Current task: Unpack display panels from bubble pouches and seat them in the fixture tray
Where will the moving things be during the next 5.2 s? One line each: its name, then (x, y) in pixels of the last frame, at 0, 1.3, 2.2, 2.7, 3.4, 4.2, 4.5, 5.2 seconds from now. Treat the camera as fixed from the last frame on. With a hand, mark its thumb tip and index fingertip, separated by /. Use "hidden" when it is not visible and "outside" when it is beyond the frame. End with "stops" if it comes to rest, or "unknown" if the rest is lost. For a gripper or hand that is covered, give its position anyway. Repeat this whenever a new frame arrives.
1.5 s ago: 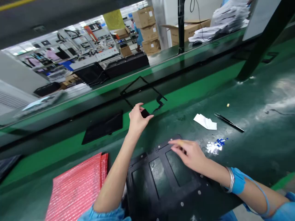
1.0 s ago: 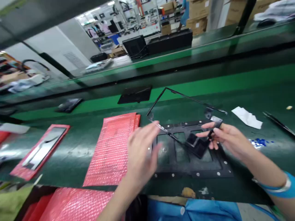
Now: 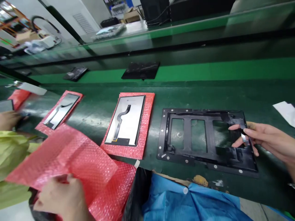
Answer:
display panel with ribbon cable: (125, 120) (116, 117) (250, 93) (235, 112) (215, 138) (216, 136) (217, 135) (194, 133)
right hand: (240, 129)/(230, 130) (250, 122)/(253, 136) (287, 121)/(287, 104) unknown

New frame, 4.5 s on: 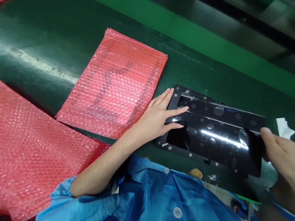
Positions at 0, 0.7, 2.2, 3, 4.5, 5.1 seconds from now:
display panel with ribbon cable: (219, 132) (216, 128) (202, 123) (230, 86) outside outside
left hand: (179, 125)/(187, 109) (233, 171)/(237, 156) (196, 79)/(186, 86) (215, 88)/(198, 81) (191, 80)/(182, 74) (174, 79)/(174, 68)
right hand: (254, 129)/(260, 151) (233, 112)/(248, 121) (273, 120)/(252, 124) (292, 114)/(264, 120) (238, 46)/(238, 50) (255, 85)/(256, 73)

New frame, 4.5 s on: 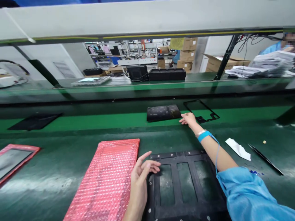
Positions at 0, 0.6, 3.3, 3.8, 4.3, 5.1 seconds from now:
display panel with ribbon cable: (164, 113) (128, 117) stops
thin black plastic frame: (201, 111) (188, 118) (196, 184) (196, 184) (196, 184) hidden
display panel with ribbon cable: hidden hidden (101, 177) (177, 183) (213, 155) (207, 180)
left hand: (150, 161)/(150, 153) (143, 164)/(142, 156) (82, 198)/(66, 208) (176, 196)/(170, 182) (151, 199)/(148, 181) (164, 201)/(159, 178)
right hand: (178, 115)/(181, 114) (199, 131)/(195, 124) (222, 167)/(222, 166) (207, 219)/(188, 216) (238, 155)/(237, 156) (215, 169)/(218, 164)

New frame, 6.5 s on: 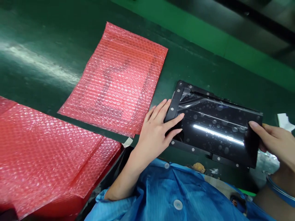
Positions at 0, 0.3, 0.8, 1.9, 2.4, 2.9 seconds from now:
display panel with ribbon cable: (217, 127) (213, 125) (198, 121) (225, 123) (232, 122) (232, 93)
left hand: (179, 129)/(184, 116) (176, 126)/(182, 114) (234, 164)/(239, 151) (240, 108)/(249, 90) (213, 74)/(193, 86) (205, 60)/(191, 71)
right hand: (249, 121)/(262, 143) (245, 116)/(258, 135) (234, 109)/(257, 117) (271, 106)/(257, 117) outside/(265, 118) (273, 115)/(253, 115)

